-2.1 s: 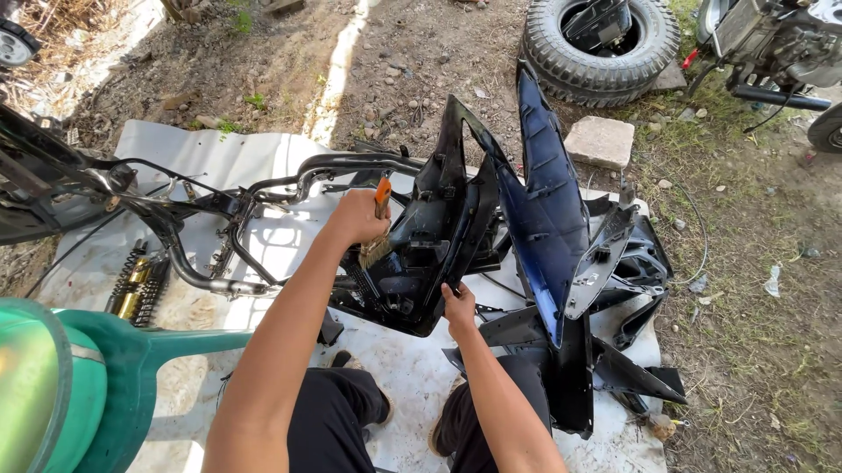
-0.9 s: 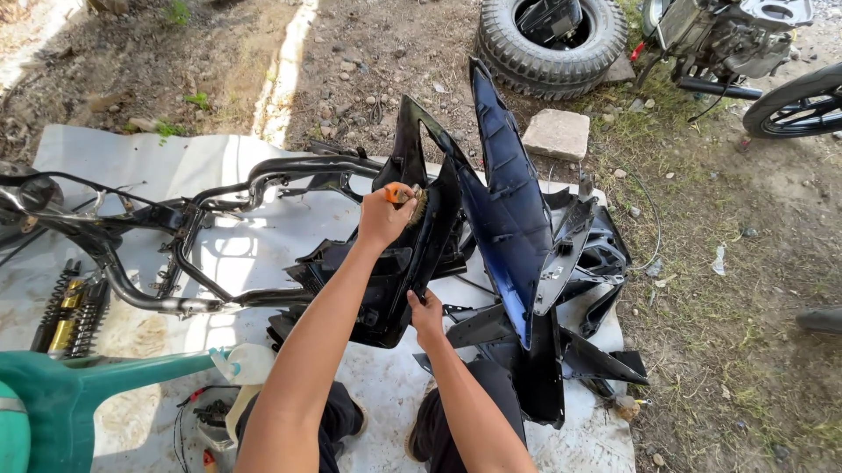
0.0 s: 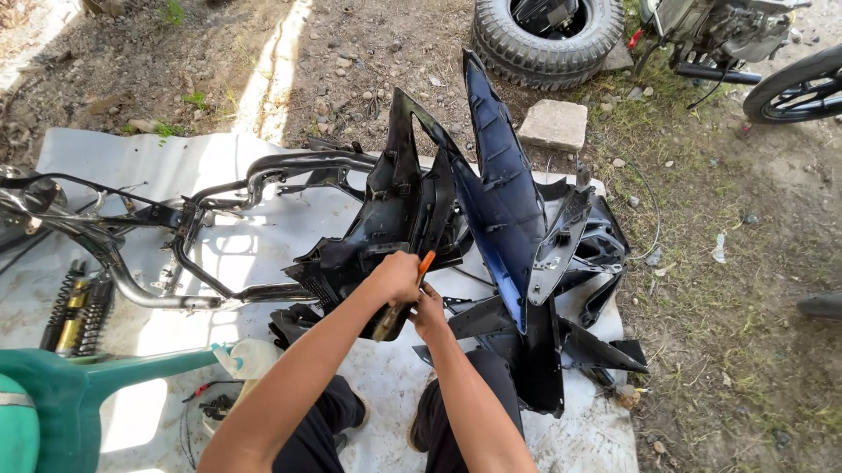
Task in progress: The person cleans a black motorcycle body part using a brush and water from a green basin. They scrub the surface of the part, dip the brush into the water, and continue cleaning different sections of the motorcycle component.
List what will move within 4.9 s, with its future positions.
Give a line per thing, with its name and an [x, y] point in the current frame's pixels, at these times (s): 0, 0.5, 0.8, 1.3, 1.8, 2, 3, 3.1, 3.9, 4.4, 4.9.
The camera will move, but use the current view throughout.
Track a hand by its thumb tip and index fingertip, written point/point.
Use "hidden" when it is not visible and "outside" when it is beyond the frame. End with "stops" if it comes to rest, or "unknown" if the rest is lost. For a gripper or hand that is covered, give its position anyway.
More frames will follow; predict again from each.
orange-handled paintbrush: [408, 292] [442, 194] [424, 201] [436, 257] [431, 180] [416, 185] [409, 166] [405, 154] [404, 147] [410, 161] [387, 107]
black and blue motorcycle fairing: [410, 223] [417, 238] [416, 245] [410, 225] [419, 247] [410, 240] [410, 235] stops
left hand: [413, 286]/[412, 273] [448, 202]/[444, 195] [434, 204]/[429, 199] [425, 283]/[425, 270] [430, 178]/[431, 174] [417, 183]/[419, 179] [414, 175]/[410, 169] [412, 160]/[412, 153] [410, 154]/[410, 149] [413, 166]/[417, 163] [400, 107]/[395, 104]

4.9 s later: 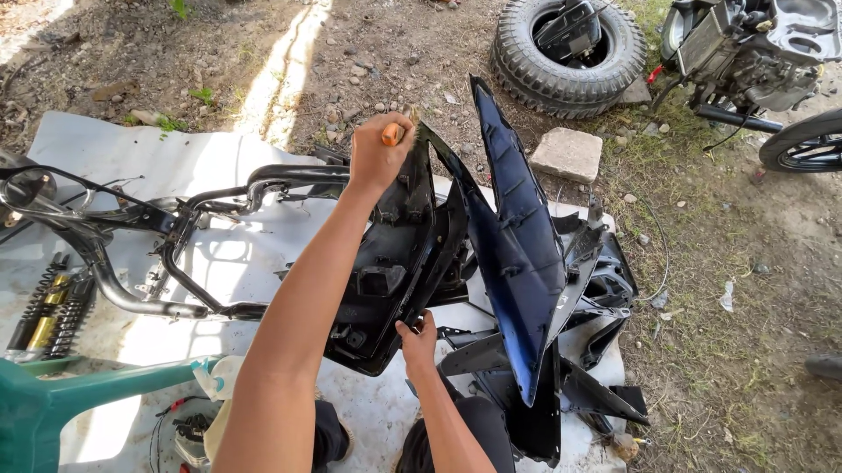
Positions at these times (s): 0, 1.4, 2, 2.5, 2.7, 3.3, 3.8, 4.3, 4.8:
orange-handled paintbrush: [399, 131] [387, 199] [419, 179] [410, 199] [412, 171] [456, 193] [426, 221] [426, 272] [393, 340]
black and blue motorcycle fairing: [408, 255] [411, 257] [411, 255] [411, 256] [408, 256] [419, 261] [417, 272] [402, 239] [407, 254]
left hand: [412, 132]/[407, 129] [389, 209]/[390, 201] [416, 199]/[418, 197] [411, 206]/[416, 202] [421, 182]/[420, 176] [460, 197]/[459, 190] [433, 228]/[432, 224] [428, 284]/[428, 277] [397, 349]/[396, 345]
right hand: [398, 321]/[408, 311] [400, 322]/[411, 313] [401, 320]/[409, 312] [402, 318]/[410, 311] [428, 313]/[437, 305] [527, 329]/[554, 329] [532, 329]/[545, 327] [532, 322]/[547, 316] [529, 317]/[544, 315]

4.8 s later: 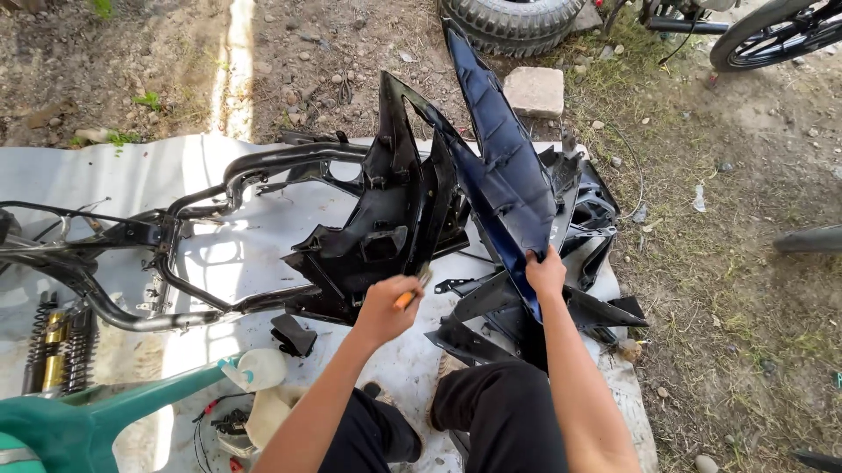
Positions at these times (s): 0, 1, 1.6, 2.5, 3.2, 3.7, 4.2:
orange-handled paintbrush: [414, 289] [462, 135] [463, 147] [460, 164] [519, 268] [473, 214] [537, 283]
black and blue motorcycle fairing: [401, 214] [386, 203] [395, 201] [398, 207] stops
left hand: [419, 297]/[418, 292] [466, 134]/[464, 129] [473, 147]/[468, 148] [472, 158]/[467, 159] [529, 263]/[523, 262] [484, 207]/[479, 209] [547, 279]/[543, 277]
right hand: [528, 249]/[541, 244] [543, 239]/[525, 242] [548, 235]/[524, 239] [550, 234]/[526, 239] [551, 230]/[526, 238] [548, 230]/[535, 236] [548, 228]/[523, 241]

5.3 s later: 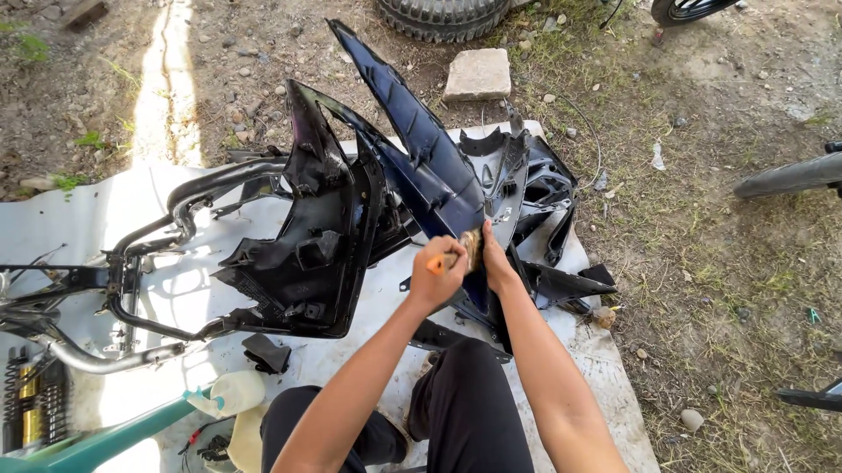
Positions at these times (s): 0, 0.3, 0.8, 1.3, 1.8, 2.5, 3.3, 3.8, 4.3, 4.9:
orange-handled paintbrush: [457, 256] [421, 227] [463, 245] [450, 212] [409, 168] [457, 223] [455, 233] [457, 226] [450, 232] [467, 214]
black and blue motorcycle fairing: [335, 223] [336, 224] [336, 220] [335, 219] [331, 218] [333, 218] [320, 221] [317, 221] [316, 212] [318, 209]
left hand: [464, 254]/[460, 252] [432, 221]/[427, 222] [469, 252]/[468, 247] [458, 221]/[455, 218] [413, 155]/[410, 158] [465, 228]/[463, 220] [383, 273]/[368, 258] [284, 307]/[219, 331] [276, 291]/[237, 286] [274, 298]/[255, 286]
right hand: [489, 221]/[464, 233] [488, 222]/[475, 232] [488, 220]/[464, 229] [487, 224]/[460, 227] [486, 225]/[467, 232] [486, 226]/[469, 225] [455, 232]/[460, 224] [457, 220]/[465, 223] [451, 223]/[458, 226] [470, 216]/[471, 193]

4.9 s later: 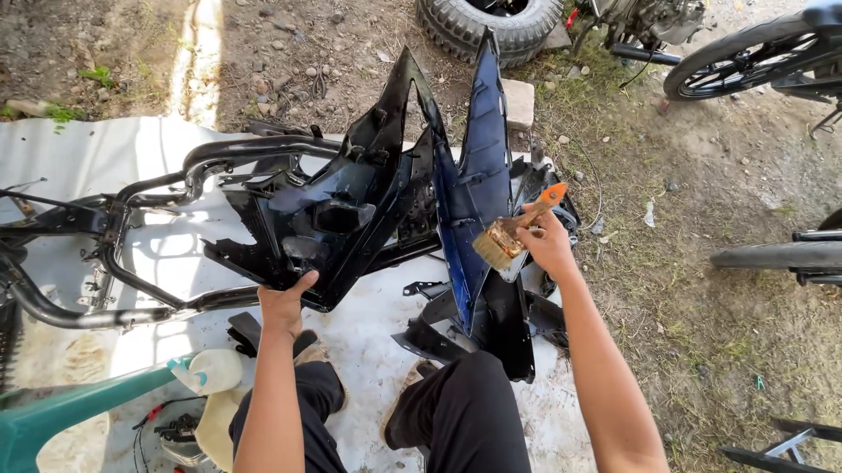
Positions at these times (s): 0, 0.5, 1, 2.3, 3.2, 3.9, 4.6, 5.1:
orange-handled paintbrush: [516, 229] [498, 227] [497, 224] [513, 183] [477, 172] [505, 75] [482, 107] [516, 65]
left hand: [315, 277]/[295, 262] [317, 276]/[298, 264] [320, 277]/[299, 261] [320, 273]/[304, 262] [323, 274]/[310, 265] [324, 273]/[313, 268] stops
right hand: [519, 231]/[524, 209] [496, 231]/[494, 222] [495, 230]/[494, 219] [513, 189]/[511, 175] [478, 178]/[472, 166] [512, 90]/[499, 78] [484, 128]/[475, 113] [513, 73]/[523, 60]

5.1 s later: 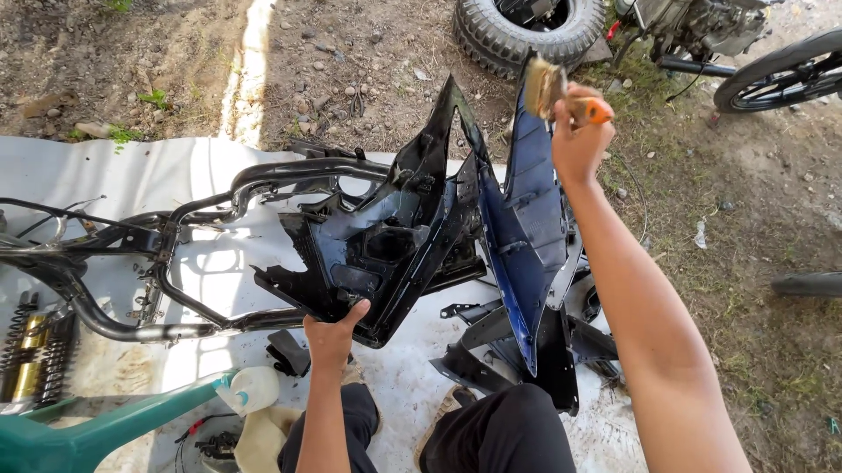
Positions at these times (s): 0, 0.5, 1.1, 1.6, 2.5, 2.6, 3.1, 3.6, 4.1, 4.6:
orange-handled paintbrush: [563, 97] [555, 139] [569, 86] [532, 184] [560, 140] [547, 179] [563, 155] [534, 185] [520, 206] [523, 212]
left hand: [364, 304]/[353, 302] [362, 303]/[351, 304] [363, 304]/[350, 300] [364, 305]/[352, 298] [365, 304]/[353, 303] [366, 305]/[355, 304] [364, 307]/[352, 301] [369, 305]/[354, 300] [375, 306]/[333, 302] [366, 304]/[304, 317]
right hand: [559, 105]/[571, 93] [551, 143]/[559, 133] [565, 89]/[573, 81] [528, 185]/[534, 178] [557, 152]/[562, 144] [547, 189]/[547, 181] [563, 161]/[571, 150] [532, 192]/[537, 182] [519, 211]/[525, 198] [522, 215]/[529, 203]

